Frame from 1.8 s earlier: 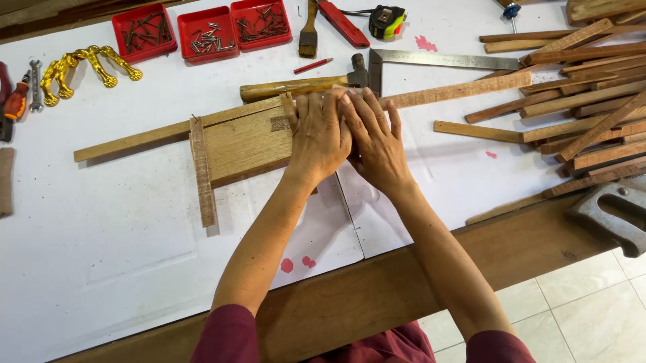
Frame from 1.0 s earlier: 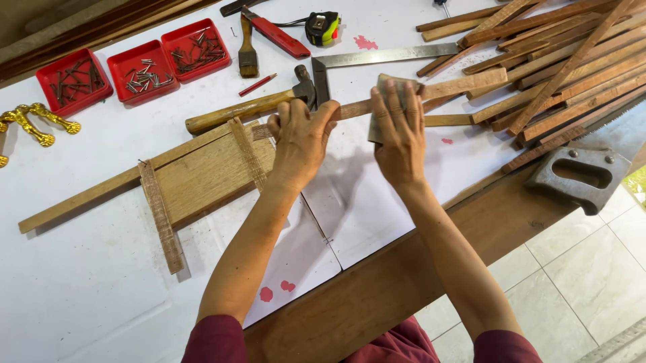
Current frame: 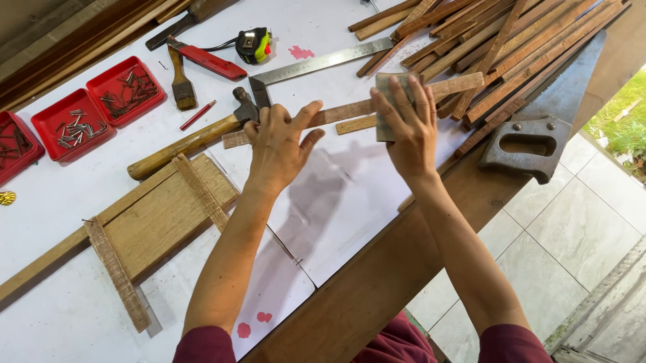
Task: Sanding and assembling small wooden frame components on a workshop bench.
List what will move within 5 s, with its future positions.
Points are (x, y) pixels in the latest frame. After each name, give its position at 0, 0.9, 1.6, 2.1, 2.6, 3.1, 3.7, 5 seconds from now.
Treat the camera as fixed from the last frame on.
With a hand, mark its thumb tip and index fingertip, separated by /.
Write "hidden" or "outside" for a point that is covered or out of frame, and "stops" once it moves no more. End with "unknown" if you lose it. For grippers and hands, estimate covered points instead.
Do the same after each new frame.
long wooden strip: (353, 110) (338, 118) (293, 130) (252, 144) (240, 142) (218, 145) (196, 155) (131, 201)
folded sandpaper: (398, 106) (421, 105) (360, 120) (334, 119) (273, 131) (249, 136) (211, 151) (75, 228)
left hand: (322, 132)/(320, 108) (352, 125)/(357, 104) (307, 122)/(312, 123) (269, 148)/(279, 116) (275, 142)/(261, 124) (241, 146)/(238, 116) (234, 167)/(192, 138) (111, 227)/(67, 221)
right hand: (382, 112)/(374, 90) (404, 113)/(400, 90) (355, 131)/(344, 103) (338, 139)/(318, 104) (282, 138)/(289, 93) (287, 144)/(265, 107) (243, 153)/(247, 126) (173, 191)/(145, 183)

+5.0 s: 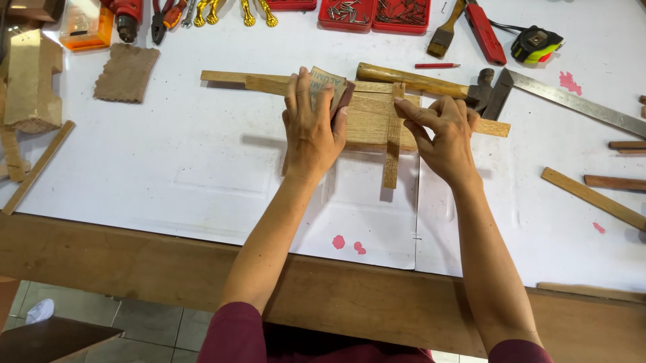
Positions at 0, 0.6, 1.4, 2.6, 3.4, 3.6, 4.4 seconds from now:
long wooden strip: (376, 106) (331, 113) (287, 123) (243, 133) (168, 154) (146, 163) (48, 173)
folded sandpaper: (329, 96) (319, 109) (250, 127) (201, 140) (126, 177) (105, 190) (13, 205)
left hand: (344, 113)/(331, 87) (334, 133)/(323, 106) (271, 142)/(249, 125) (224, 153)/(197, 142) (157, 183)/(121, 175) (138, 195)/(100, 188) (47, 201)/outside
right hand: (405, 122)/(399, 101) (359, 126)/(349, 107) (317, 131)/(302, 116) (276, 137)/(258, 123) (195, 146)/(153, 151) (168, 153)/(129, 161) (59, 152)/(27, 168)

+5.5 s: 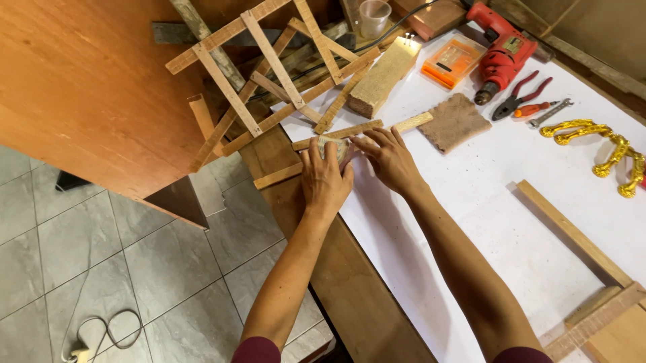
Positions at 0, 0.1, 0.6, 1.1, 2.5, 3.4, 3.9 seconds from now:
folded sandpaper: (335, 151) (340, 153) (426, 179) (514, 213) (510, 145) (505, 142) (505, 142)
left hand: (350, 165)/(333, 147) (358, 168)/(341, 148) (442, 206)/(439, 178) (522, 246)/(531, 221) (556, 183)/(565, 170) outside outside/(610, 361)
right hand: (368, 154)/(352, 136) (371, 162)/(361, 137) (445, 210)/(460, 173) (527, 255)/(559, 219) (563, 194)/(579, 167) outside outside

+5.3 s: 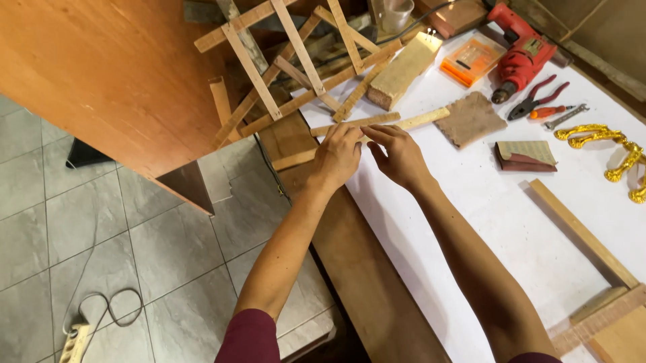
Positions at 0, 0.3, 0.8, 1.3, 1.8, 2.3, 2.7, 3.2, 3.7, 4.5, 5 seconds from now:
short wooden strip: (355, 123) (355, 123) (352, 108) (354, 106) (390, 121) (448, 155) (499, 199) (579, 281) outside outside outside
left hand: (358, 143)/(362, 134) (345, 116)/(351, 111) (342, 115)/(343, 111) (345, 114)/(345, 108) (380, 127)/(380, 124) (435, 159)/(436, 152) (478, 201)/(485, 195) (555, 273)/(566, 270) (602, 357)/(613, 355) outside outside
right hand: (372, 144)/(363, 128) (362, 117)/(354, 103) (357, 110)/(352, 109) (354, 107)/(352, 106) (394, 125)/(388, 121) (452, 160)/(448, 152) (505, 207)/(502, 198) (589, 294)/(594, 281) outside outside outside

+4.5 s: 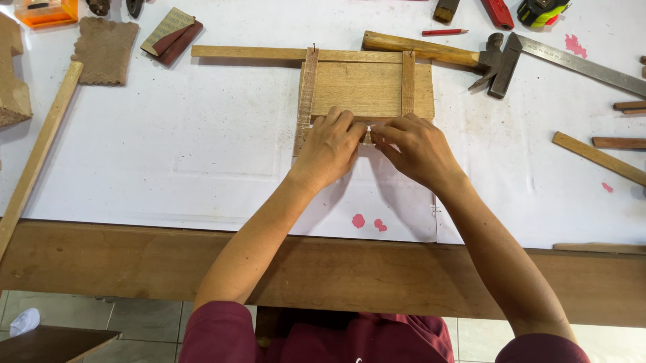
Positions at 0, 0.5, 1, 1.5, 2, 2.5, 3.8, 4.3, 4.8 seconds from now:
short wooden strip: (367, 137) (366, 138) (366, 136) (365, 136) (364, 141) (365, 145) (370, 122) (370, 122) (375, 111)
partly assembled wooden frame: (312, 55) (312, 55) (312, 55) (312, 55) (312, 55) (312, 55) (317, 26) (318, 30) (321, 24)
left hand: (355, 143)/(358, 133) (355, 143)/(358, 132) (357, 142)/(359, 131) (355, 142)/(356, 130) (356, 146)/(355, 138) (360, 137)/(352, 124) (316, 66)/(312, 55) (323, 70)/(314, 56) (344, 122)/(338, 99)
right hand: (378, 143)/(374, 132) (377, 142)/(373, 131) (376, 141)/(373, 132) (372, 142)/(369, 131) (374, 147)/(370, 137) (372, 136)/(371, 119) (407, 53)/(416, 34) (405, 54)/(416, 38) (432, 115)/(423, 94)

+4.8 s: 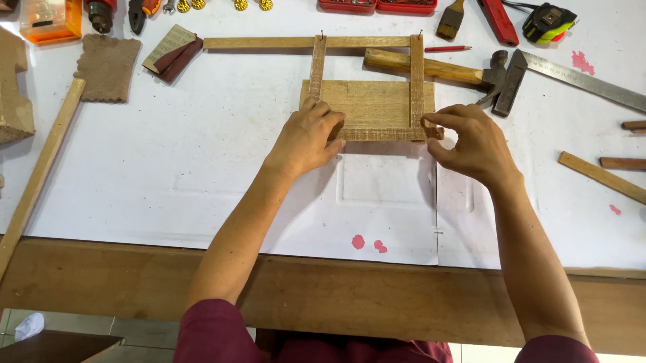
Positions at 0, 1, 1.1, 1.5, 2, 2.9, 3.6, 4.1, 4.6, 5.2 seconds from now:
short wooden strip: (376, 134) (363, 136) (362, 136) (366, 134) (368, 135) (370, 132) stops
left hand: (343, 145)/(338, 121) (318, 144)/(322, 124) (317, 145)/(321, 126) (318, 146)/(324, 130) (316, 141)/(320, 135) (325, 147)/(325, 124) (386, 87)/(386, 74) outside outside outside
right hand: (435, 141)/(426, 119) (409, 151)/(408, 138) (410, 151)/(408, 137) (418, 146)/(414, 133) (419, 145)/(416, 133) (412, 150)/(416, 124) (402, 95)/(397, 68) outside outside outside

